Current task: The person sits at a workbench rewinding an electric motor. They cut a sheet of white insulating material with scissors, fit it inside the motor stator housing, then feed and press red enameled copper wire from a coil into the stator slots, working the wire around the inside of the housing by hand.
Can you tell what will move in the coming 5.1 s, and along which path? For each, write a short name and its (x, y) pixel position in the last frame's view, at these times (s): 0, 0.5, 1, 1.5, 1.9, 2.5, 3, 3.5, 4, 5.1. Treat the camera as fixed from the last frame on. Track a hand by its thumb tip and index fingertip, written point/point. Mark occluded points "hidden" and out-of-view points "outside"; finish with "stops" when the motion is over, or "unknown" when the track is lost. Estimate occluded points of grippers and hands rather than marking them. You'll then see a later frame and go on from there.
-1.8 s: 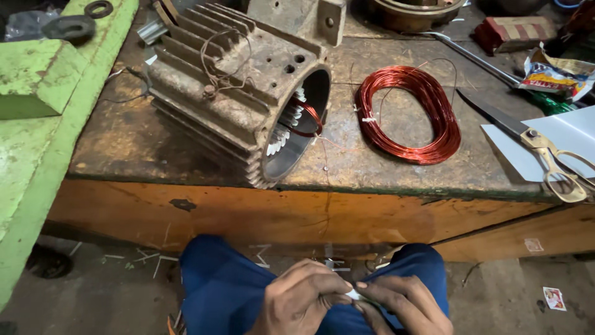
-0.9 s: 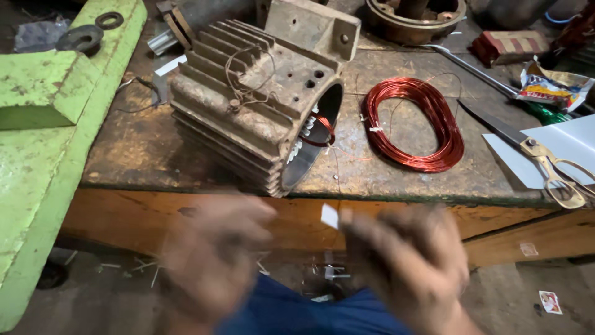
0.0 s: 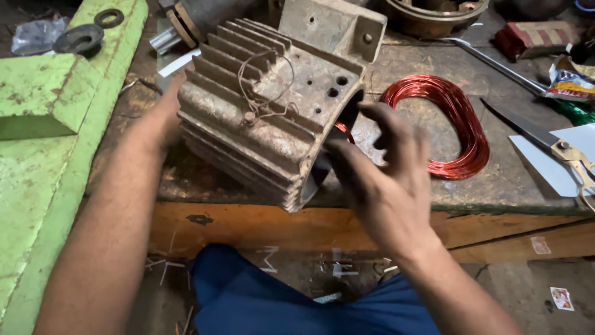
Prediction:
finned metal motor stator housing: (270, 110) (267, 110) (264, 109) (254, 107) (236, 115) (241, 113) (249, 106) (288, 51) (288, 28) (314, 116)
large red copper wire coil: (434, 127) (434, 127) (434, 127) (434, 127) (434, 127) (434, 127) (443, 125) (488, 122) (491, 120) (495, 121)
small tied copper wire winding: (343, 130) (343, 130) (343, 130) (343, 130) (343, 130) (343, 130) (343, 130) (376, 79) hidden (351, 178)
folded white insulation strip: (323, 149) (324, 149) (321, 148) (312, 146) (307, 150) (301, 145) (298, 140) hidden hidden hidden
left hand: (206, 70)/(223, 70) (209, 75)/(221, 77) (203, 71)/(216, 71) (189, 65)/(202, 64) (183, 76)/(197, 75) (174, 61)/(189, 58) (164, 91)/(187, 77) outside outside (284, 61)/(292, 50)
right hand: (334, 156)/(337, 141) (337, 157)/(342, 141) (333, 158)/(338, 142) (336, 173)/(339, 145) (340, 173)/(341, 148) (345, 183)/(336, 151) (429, 174)/(466, 163) (450, 144)/(477, 143) (448, 144)/(473, 142) (489, 169)/(508, 171)

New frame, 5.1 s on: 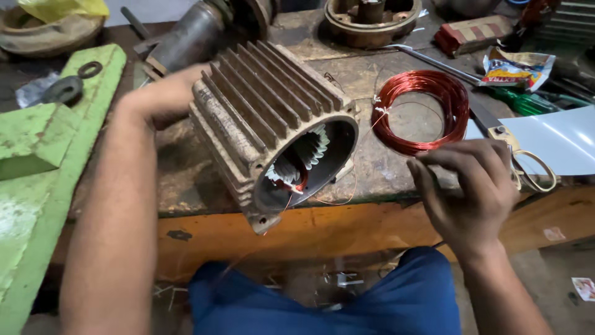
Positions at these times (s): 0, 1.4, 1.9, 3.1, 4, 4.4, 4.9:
finned metal motor stator housing: (274, 130) (281, 135) (279, 137) (289, 136) (295, 139) (294, 139) (291, 142)
small tied copper wire winding: (293, 180) (302, 181) (305, 176) (304, 185) stops
left hand: (230, 86)/(241, 75) (248, 102)/(263, 91) (244, 98)/(259, 95) (249, 95)/(264, 112) (250, 112)/(263, 119) (252, 114)/(264, 119) (249, 114)/(260, 114)
right hand: (409, 155)/(422, 155) (331, 202)/(334, 175) (299, 194)/(302, 159) (320, 202)/(311, 182) (319, 204)/(320, 188) (319, 203)/(311, 184) (320, 203)/(319, 186)

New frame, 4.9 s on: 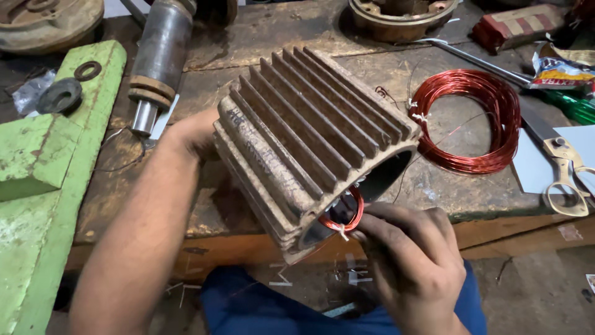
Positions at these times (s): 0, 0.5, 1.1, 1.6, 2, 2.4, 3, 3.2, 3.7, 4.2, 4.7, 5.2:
finned metal motor stator housing: (314, 149) (303, 146) (295, 143) (303, 140) (301, 140) (303, 141) (302, 140) (303, 140) (312, 141) (303, 142) (300, 141) (295, 140)
small tied copper wire winding: (343, 212) (328, 205) (324, 204) (327, 207) (326, 205) (329, 204) (330, 207) (329, 206) (333, 212) (325, 202) (328, 212) (320, 216)
left hand: (269, 118)/(280, 117) (258, 109)/(270, 102) (254, 117)/(262, 114) (265, 114)/(274, 111) (270, 110)/(279, 108) (271, 111)/(280, 110) (263, 114)/(272, 113) (259, 116)/(268, 115) (267, 120)/(276, 119) (255, 115)/(264, 115) (257, 110)/(266, 110) (246, 107)/(255, 107)
right hand: (359, 228)/(360, 211) (345, 214)/(344, 197) (333, 221)/(340, 206) (340, 227)/(364, 192) (339, 230)/(343, 180) (325, 239)/(336, 184) (335, 225)/(342, 205) (341, 222)/(344, 204) (353, 227)/(354, 211) (332, 232)/(346, 201) (327, 234)/(354, 205) (332, 223)/(338, 204)

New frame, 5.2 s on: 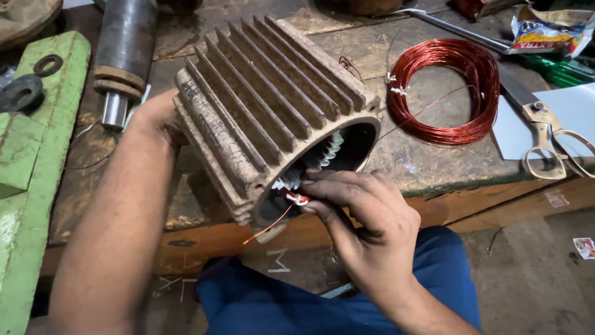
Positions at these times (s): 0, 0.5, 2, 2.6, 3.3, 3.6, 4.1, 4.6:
green-handled long screwdriver: (498, 47) (498, 47) (498, 47) (498, 47) (497, 177) (496, 272) (437, 217) (466, 289)
right hand: (310, 203)/(314, 182) (307, 217)/(314, 181) (314, 211)/(306, 178) (593, 99)/outside outside outside (574, 277)/(560, 237) outside

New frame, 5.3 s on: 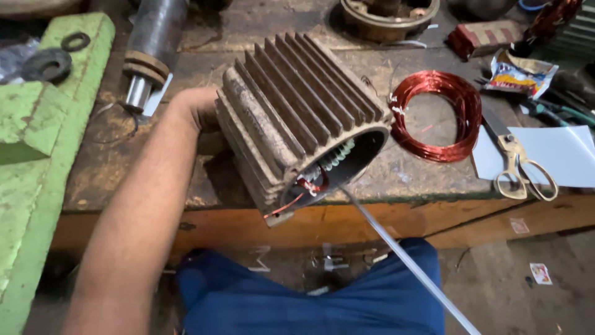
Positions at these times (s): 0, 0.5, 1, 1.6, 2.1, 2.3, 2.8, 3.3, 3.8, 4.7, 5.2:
small tied copper wire winding: (313, 182) (313, 182) (309, 195) (307, 193) (305, 191) (307, 194) (309, 185) stops
green-handled long screwdriver: (437, 293) (355, 101) stops
brass-handled scissors: (509, 143) (509, 143) (509, 143) (509, 143) (509, 143) (509, 143) (509, 143) (523, 161) (462, 316) (447, 288) (459, 282)
white insulating sheet: (541, 155) (541, 155) (541, 155) (541, 155) (541, 155) (541, 155) (541, 155) (552, 158) (566, 168) (526, 205) (549, 266)
right hand: outside/(580, 286) (460, 180)/(442, 177) (316, 212)/(320, 189) (321, 223)/(304, 192) (331, 203)/(323, 181) (334, 208)/(326, 184) (376, 229)/(376, 203) (524, 218)/(536, 201) (448, 324)/(444, 325) (424, 328)/(432, 332) (444, 320)/(437, 315)

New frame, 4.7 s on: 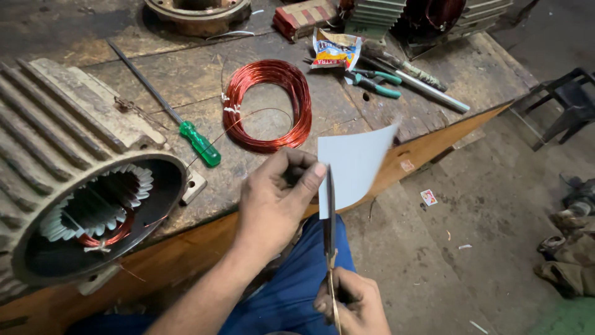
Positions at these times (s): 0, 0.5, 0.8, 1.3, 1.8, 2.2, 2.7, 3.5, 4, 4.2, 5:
finned metal motor stator housing: (74, 175) (74, 175) (74, 175) (74, 175) (74, 175) (74, 175) (74, 175) (117, 168) (116, 166) (116, 165) (126, 163)
small tied copper wire winding: (107, 233) (107, 233) (107, 233) (107, 233) (107, 233) (107, 233) (105, 228) (118, 245) (124, 245) stops
brass-handled scissors: (330, 256) (338, 247) (384, 174) (354, 88) stops
white insulating sheet: (355, 167) (384, 213) (376, 127) (352, 124) stops
folded white insulation strip: hidden (339, 199) (333, 136) (277, 250) (243, 280) (224, 301) (179, 265) (169, 275) (133, 220) (136, 216) hidden
left hand: (320, 168)/(314, 163) (342, 183)/(340, 184) (338, 125)/(330, 125) (268, 264)/(264, 251) (217, 287)/(215, 279) (187, 300)/(172, 303) outside (58, 131)/(82, 131) (51, 117)/(87, 119) (53, 117)/(92, 115) (63, 126)/(89, 120)
right hand: (317, 303)/(326, 301) (327, 289)/(326, 284) (392, 228)/(400, 217) (300, 257)/(294, 240) (265, 283)/(260, 270) (267, 294)/(255, 279) (164, 263)/(143, 222) (169, 246)/(138, 225) (157, 244)/(153, 219) (147, 232)/(156, 214) (147, 221)/(162, 205)

